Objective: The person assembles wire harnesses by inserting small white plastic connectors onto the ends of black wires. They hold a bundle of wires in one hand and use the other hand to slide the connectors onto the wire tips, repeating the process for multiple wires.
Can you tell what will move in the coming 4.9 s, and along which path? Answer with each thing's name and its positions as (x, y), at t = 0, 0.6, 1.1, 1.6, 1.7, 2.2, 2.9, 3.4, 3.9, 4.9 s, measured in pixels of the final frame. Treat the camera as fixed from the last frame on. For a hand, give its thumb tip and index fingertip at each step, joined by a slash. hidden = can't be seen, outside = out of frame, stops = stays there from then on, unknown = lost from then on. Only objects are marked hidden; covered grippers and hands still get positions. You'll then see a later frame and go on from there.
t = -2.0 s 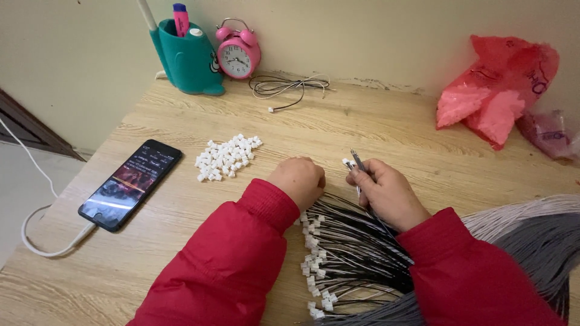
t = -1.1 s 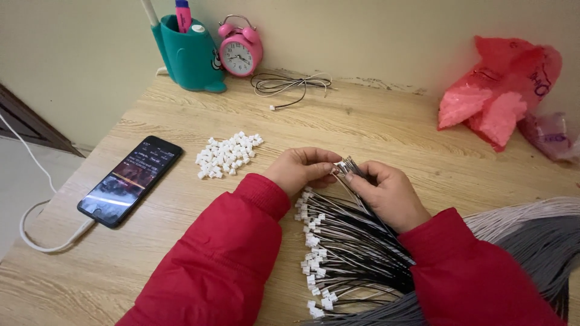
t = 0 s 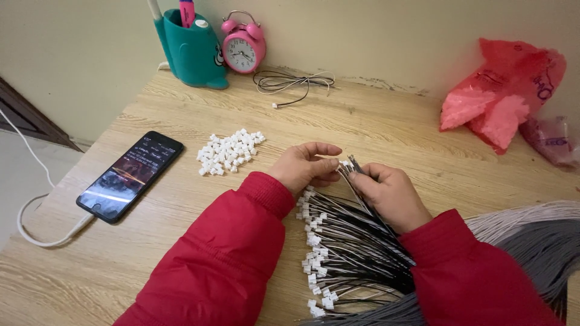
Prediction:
left hand: (339, 163)/(336, 152) (338, 164)/(336, 153) (340, 165)/(336, 154) (342, 166)/(338, 154) (343, 166)/(339, 154) (336, 164)/(333, 153) (340, 160)/(338, 157) (336, 161)/(336, 160) (316, 181)/(320, 178) (330, 168)/(339, 161)
right hand: (355, 180)/(352, 186) (351, 180)/(355, 176) (352, 178)/(358, 180) (349, 177)/(356, 178) (349, 177)/(355, 178) (351, 167)/(348, 167) (346, 178)/(344, 180) (352, 174)/(350, 174) (353, 173)/(349, 175) (358, 172)/(356, 174)

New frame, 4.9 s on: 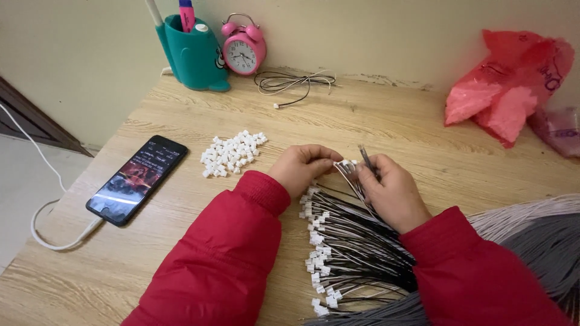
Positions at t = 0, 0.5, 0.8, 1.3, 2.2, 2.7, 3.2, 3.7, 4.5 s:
small bundle of wires with white connectors: (361, 170) (360, 170) (362, 170) (361, 170) (360, 170) (360, 169) (345, 175) (349, 169) (349, 170)
left hand: (331, 165)/(340, 159) (334, 168)/(340, 157) (334, 170)/(339, 159) (336, 171)/(340, 159) (338, 171)/(342, 159) (338, 170)/(344, 159) (325, 164)/(327, 153) (317, 182)/(321, 178) (338, 162)/(338, 158)
right hand: (359, 169)/(357, 171) (355, 172)/(354, 169) (357, 171)/(356, 168) (353, 173)/(355, 170) (353, 174)/(353, 171) (352, 169)/(353, 167) (342, 182)/(336, 178) (348, 172)/(343, 176) (348, 174)/(341, 177)

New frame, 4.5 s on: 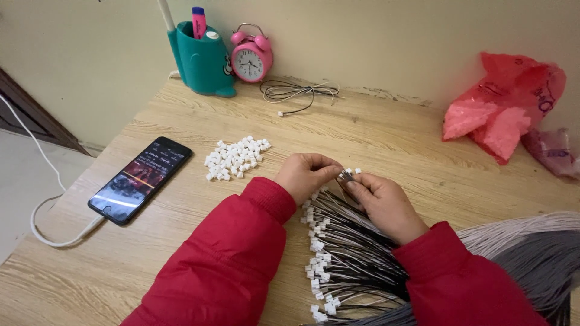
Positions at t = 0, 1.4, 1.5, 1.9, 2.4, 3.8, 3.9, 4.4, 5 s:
small bundle of wires with white connectors: (350, 179) (362, 178) (363, 179) (360, 179) (358, 179) (356, 174) (357, 173) (363, 171) (362, 173)
left hand: (340, 172)/(339, 167) (339, 164)/(340, 155) (340, 165)/(340, 155) (340, 164)/(340, 155) (341, 163)/(340, 155) (333, 194)/(329, 184) (332, 199)/(329, 187) (339, 187)/(341, 177) (346, 175)/(348, 169)
right hand: (349, 184)/(342, 186) (354, 181)/(354, 178) (353, 180)/(354, 177) (355, 179)/(356, 176) (351, 179)/(353, 177) (353, 179)/(348, 184) (353, 179)/(349, 183) (361, 174)/(356, 180) (355, 183)/(347, 183)

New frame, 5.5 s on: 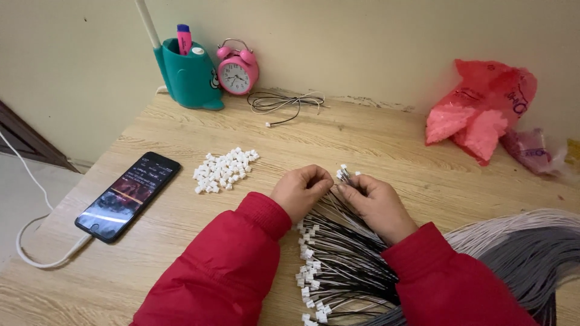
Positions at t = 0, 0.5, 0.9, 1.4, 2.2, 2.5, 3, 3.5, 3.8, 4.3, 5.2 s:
small bundle of wires with white connectors: (348, 180) (350, 181) (350, 181) (348, 183) (347, 186) (344, 188) (340, 190) (352, 180) (401, 183) (431, 205) (344, 194)
left hand: (330, 182)/(331, 181) (326, 185)/(331, 178) (328, 182)/(331, 178) (326, 179)/(330, 174) (329, 179)/(332, 177) (331, 182)/(333, 179) (331, 177)/(332, 172) (326, 203)/(327, 198) (330, 218)/(331, 213) (334, 217)/(338, 209) (310, 216)/(315, 202)
right hand: (341, 187)/(338, 186) (340, 189)/(342, 186) (343, 193)/(344, 188) (341, 191)/(343, 188) (340, 190)/(344, 187) (337, 191)/(341, 188) (334, 183)/(329, 181) (351, 191)/(349, 186) (394, 192)/(393, 189) (416, 212)/(417, 209) (327, 205)/(323, 197)

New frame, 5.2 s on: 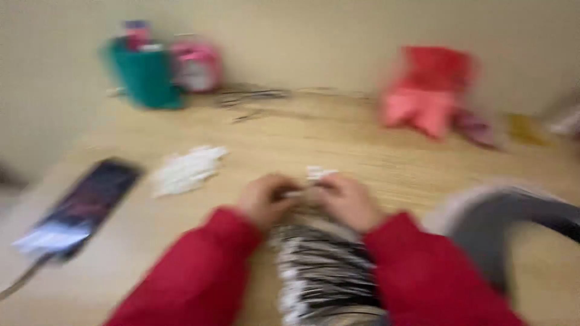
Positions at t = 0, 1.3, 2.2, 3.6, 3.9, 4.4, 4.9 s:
left hand: (291, 203)/(295, 190) (316, 190)/(315, 184) (312, 191)/(315, 182) (310, 190)/(309, 177) stops
right hand: (306, 191)/(302, 185) (324, 195)/(320, 192) (328, 191)/(326, 191) (325, 191)/(326, 195) (325, 193)/(324, 195) (323, 191)/(323, 194) (325, 187)/(322, 190)

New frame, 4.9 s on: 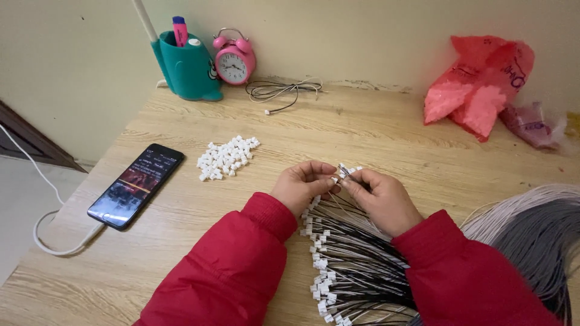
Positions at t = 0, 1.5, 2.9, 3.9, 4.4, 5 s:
left hand: (334, 184)/(333, 171) (333, 184)/(334, 177) (329, 182)/(335, 176) (333, 180)/(336, 173) (340, 179)/(339, 172) (329, 171)/(330, 171)

